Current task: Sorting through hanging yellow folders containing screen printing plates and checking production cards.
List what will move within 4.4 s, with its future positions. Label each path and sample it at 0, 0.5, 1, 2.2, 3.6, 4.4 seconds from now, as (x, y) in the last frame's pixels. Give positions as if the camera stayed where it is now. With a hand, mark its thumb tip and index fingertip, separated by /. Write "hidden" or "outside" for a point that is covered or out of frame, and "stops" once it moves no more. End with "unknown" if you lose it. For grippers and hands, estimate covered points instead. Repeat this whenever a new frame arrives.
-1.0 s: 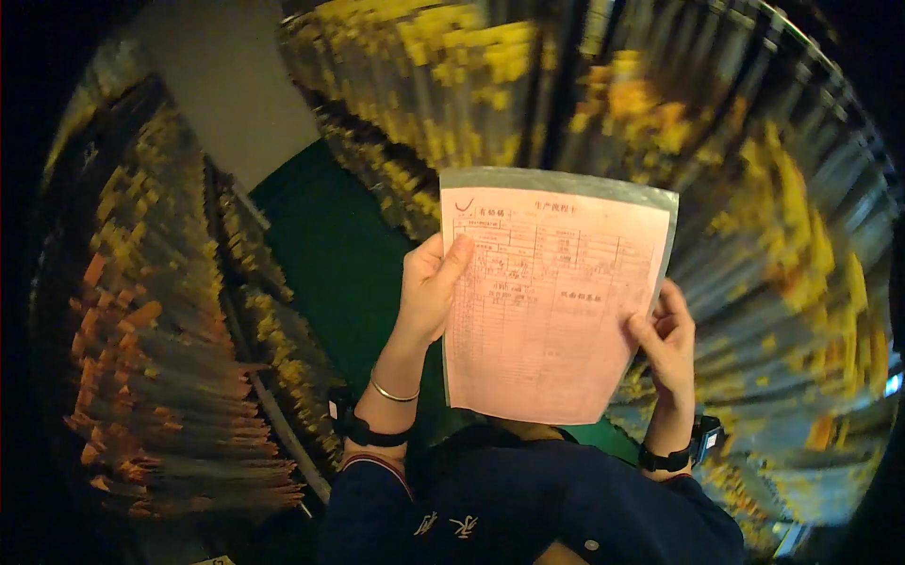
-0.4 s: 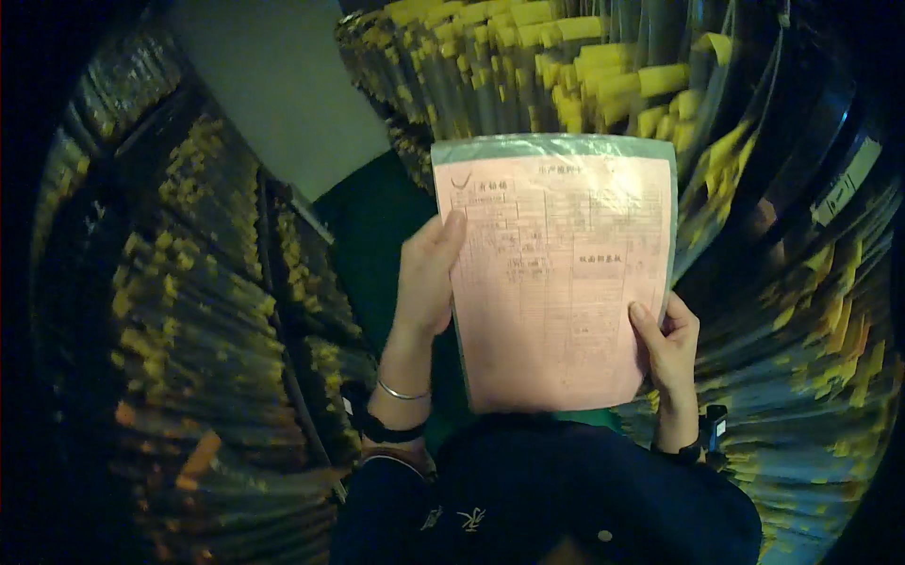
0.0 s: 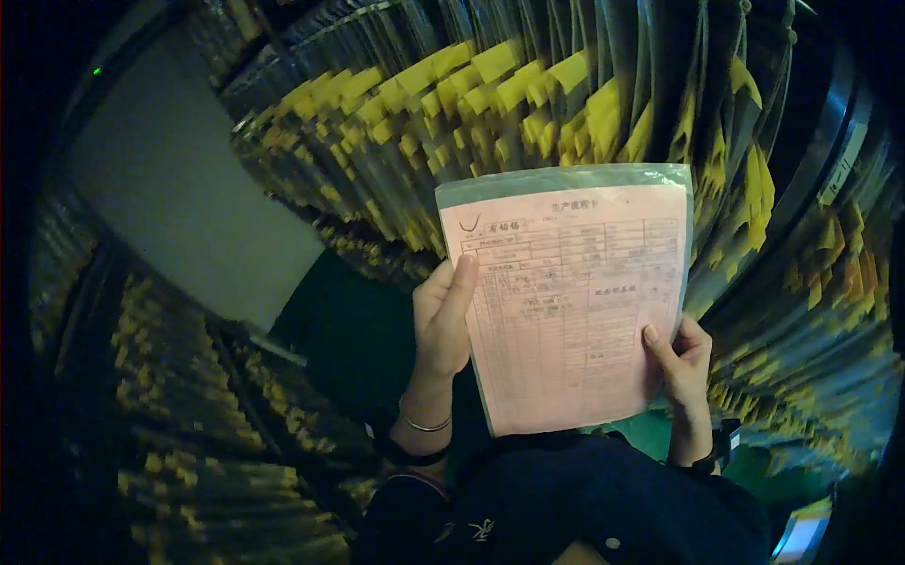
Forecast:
pink production card in plastic sleeve: (568, 299) (564, 287) (624, 290) (473, 222) (379, 192) (530, 232)
bunch of yellow-edged hanging folders: (728, 169) (728, 169) (728, 169) (496, 107) (378, 98) (577, 118)
left hand: (464, 257)/(496, 248) (466, 227)/(500, 230) (537, 221)/(567, 233) (447, 160)/(422, 129) (356, 165)/(347, 154) (506, 159)/(465, 129)
right hand: (648, 330)/(647, 318) (649, 342)/(656, 327) (759, 305)/(774, 278) (485, 169)/(480, 161) (388, 165)/(372, 148) (557, 172)/(553, 167)

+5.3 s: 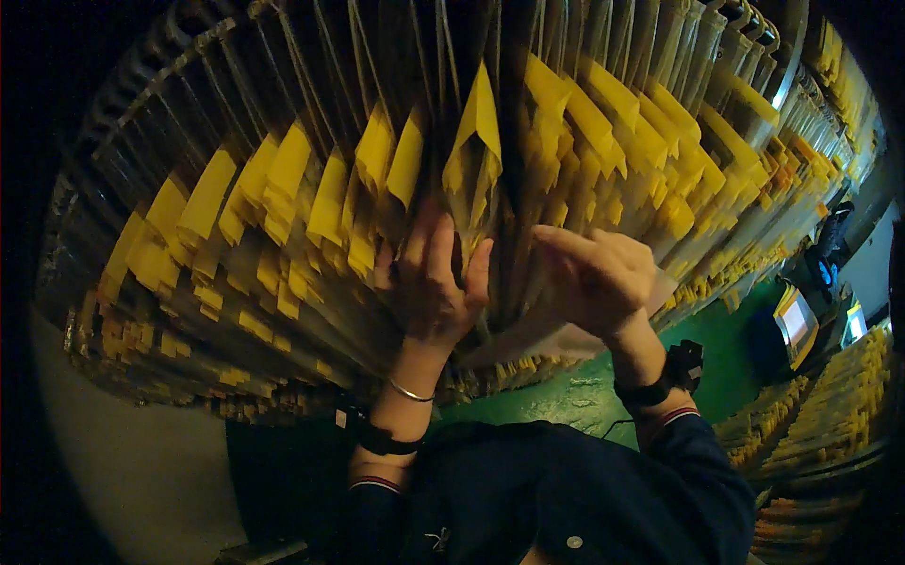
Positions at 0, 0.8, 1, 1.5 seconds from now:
pink production card in plastic sleeve: (573, 322) (590, 303) (591, 297) (605, 306)
hanging plastic folder with yellow edge: (474, 169) (466, 146) (423, 145) (422, 141)
bunch of yellow-edged hanging folders: (587, 155) (637, 149) (625, 151) (640, 155)
left hand: (481, 245)/(440, 217) (502, 238)/(508, 214) (468, 240)/(452, 208) (500, 243)/(460, 216)
right hand: (548, 245)/(540, 227) (578, 214)/(586, 204) (532, 211)/(543, 206) (540, 215)/(550, 216)

